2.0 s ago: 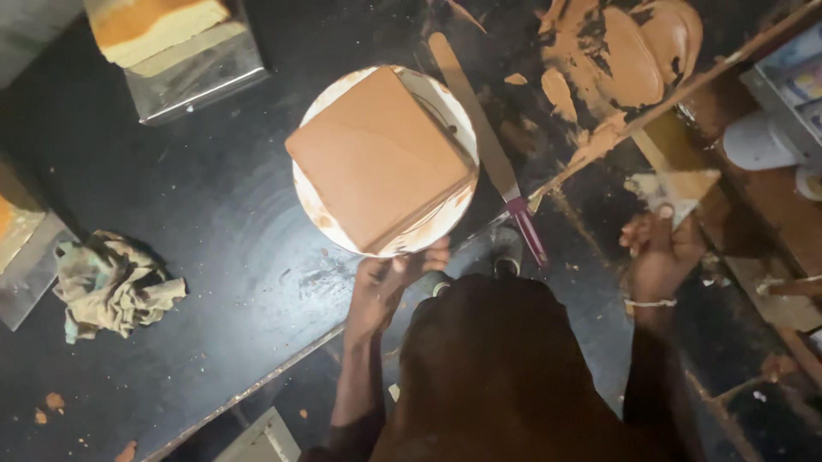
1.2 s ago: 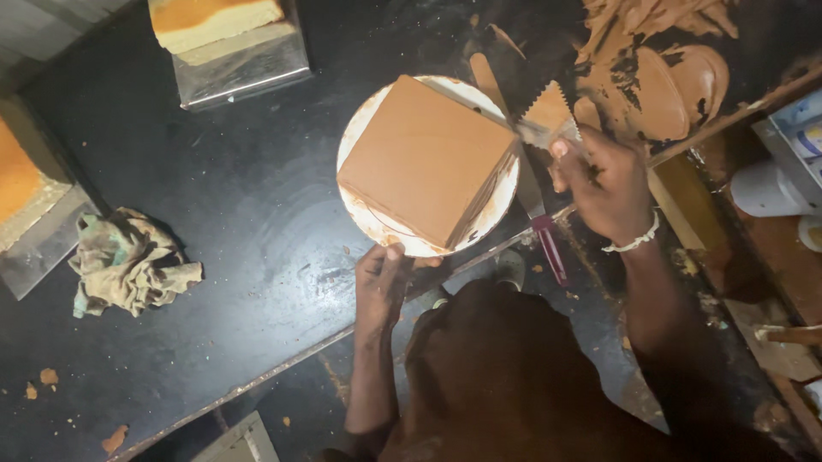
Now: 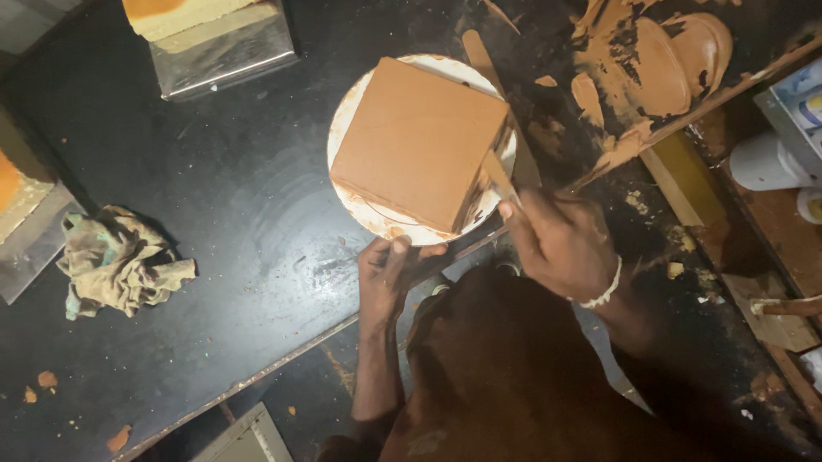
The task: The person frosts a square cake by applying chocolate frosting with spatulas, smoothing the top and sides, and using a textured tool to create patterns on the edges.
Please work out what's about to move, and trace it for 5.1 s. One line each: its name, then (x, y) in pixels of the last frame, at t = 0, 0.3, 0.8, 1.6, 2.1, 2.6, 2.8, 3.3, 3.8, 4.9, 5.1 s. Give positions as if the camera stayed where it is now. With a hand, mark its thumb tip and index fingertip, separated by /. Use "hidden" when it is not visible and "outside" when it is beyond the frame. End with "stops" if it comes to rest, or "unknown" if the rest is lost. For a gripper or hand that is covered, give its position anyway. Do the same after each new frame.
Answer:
square chocolate-frosted cake on white turntable: (421, 148) (423, 146) (427, 146) (438, 151) (438, 149) (439, 149) (441, 148) (439, 153) (433, 141) (438, 151) (441, 151)
triangular serrated icing scraper: (498, 177) (483, 219) (623, 199) (597, 148) (576, 107) (539, 125) (523, 168) (572, 268) (606, 198) (564, 84) (559, 91)
left hand: (401, 238)/(423, 235) (404, 235)/(423, 233) (413, 232)/(430, 232) (428, 240)/(445, 235) (424, 238)/(443, 232) (426, 238)/(445, 234) (426, 237)/(445, 233) (432, 244)/(446, 240) (411, 232)/(424, 219) (434, 243)/(455, 234) (434, 243)/(455, 232)
right hand: (506, 205)/(527, 221) (494, 244)/(514, 250) (641, 223)/(624, 214) (695, 215)/(678, 229) (583, 139)/(583, 146) (541, 161)/(556, 167) (531, 206)/(546, 215) (600, 282)/(578, 286) (616, 209)/(624, 178) (575, 110)/(573, 121) (568, 117)/(573, 131)

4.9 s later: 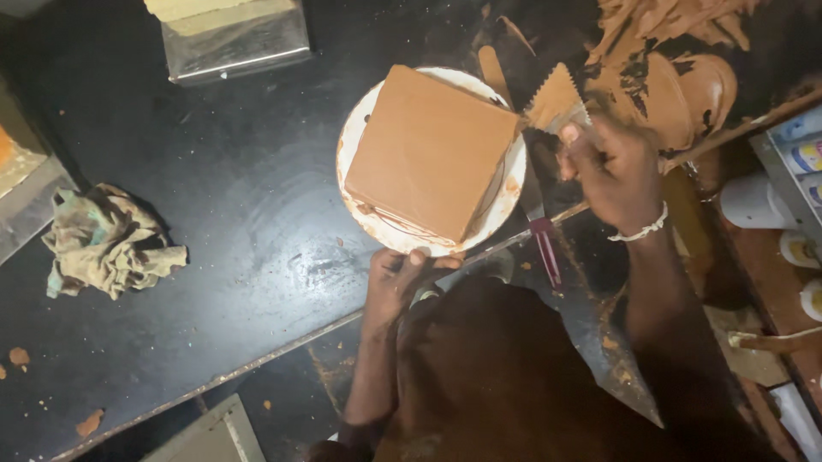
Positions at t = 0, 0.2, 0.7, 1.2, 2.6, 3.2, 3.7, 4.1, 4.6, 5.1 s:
square chocolate-frosted cake on white turntable: (432, 158) (434, 158) (432, 157) (430, 154) (442, 150) (468, 134) (441, 149) (458, 146) (446, 153) (445, 152)
triangular serrated icing scraper: (557, 104) (552, 111) (530, 122) (527, 133) (525, 276) (744, 158) (686, 159) (633, 160) (568, 121) (515, 210)
left hand: (420, 248)/(442, 241) (420, 249)/(442, 239) (425, 246)/(445, 239) (427, 246)/(446, 234) (445, 246)/(458, 234) (470, 231)/(477, 224) (455, 246)/(456, 235) (443, 241)/(462, 237) stops
right hand: (566, 130)/(564, 140) (558, 136)/(563, 150) (525, 155)/(535, 156) (521, 164)/(529, 166) (558, 301)/(543, 303) (732, 183)/(773, 150) (709, 226)/(724, 210) (641, 187)/(625, 190) (572, 151)/(571, 161) (539, 231)/(550, 240)

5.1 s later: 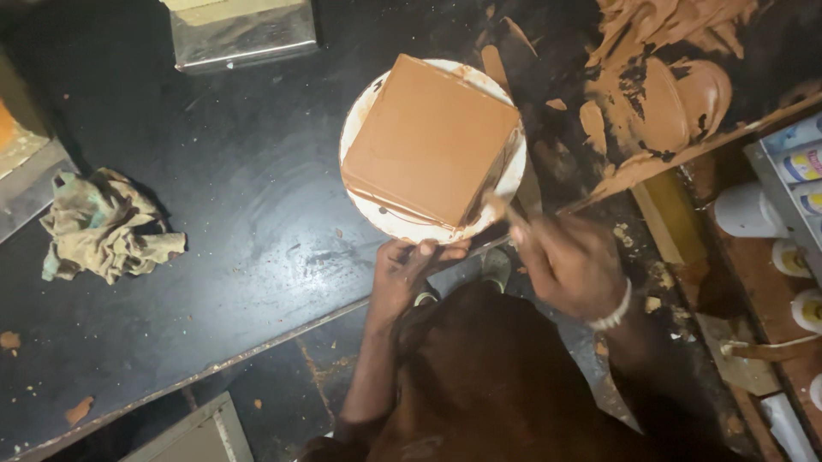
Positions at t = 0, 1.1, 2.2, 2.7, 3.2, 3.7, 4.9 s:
square chocolate-frosted cake on white turntable: (433, 146) (447, 155) (371, 168) (385, 159) (379, 162) (387, 158) (431, 154)
triangular serrated icing scraper: (501, 209) (715, 171) (602, 232) (370, 243) stops
long icing spatula with purple handle: (528, 177) (528, 177) (528, 177) (528, 177) (528, 177) (545, 250) (594, 166)
left hand: (429, 241)/(448, 234) (441, 235)/(453, 241) (394, 260)/(404, 246) (385, 254)/(394, 242) (390, 259)/(397, 237) (414, 253)/(420, 235) (398, 244)/(407, 226)
right hand: (522, 229)/(532, 238) (743, 190)/(761, 155) (609, 252)/(606, 266) (364, 263)/(362, 252) (440, 268)/(440, 263) (524, 269)/(531, 225) (612, 224)/(622, 172)

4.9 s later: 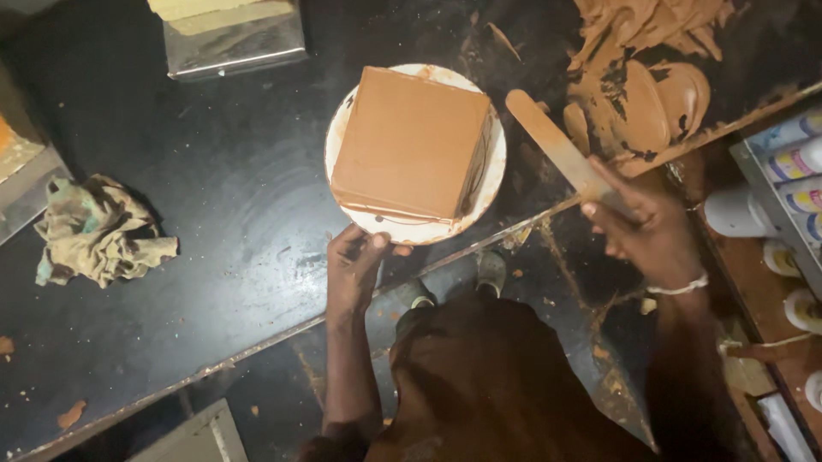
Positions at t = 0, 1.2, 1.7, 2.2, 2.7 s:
long icing spatula with purple handle: (573, 163) (603, 239) (610, 248) (570, 158) (551, 288)
left hand: (384, 236)/(392, 219) (406, 238)/(406, 221) (348, 234)/(368, 219) (362, 227)/(380, 220) (376, 225)/(389, 210)
right hand: (588, 214)/(596, 165) (637, 281)/(623, 261) (624, 296)/(616, 260) (598, 200)/(589, 149) (591, 316)/(577, 282)

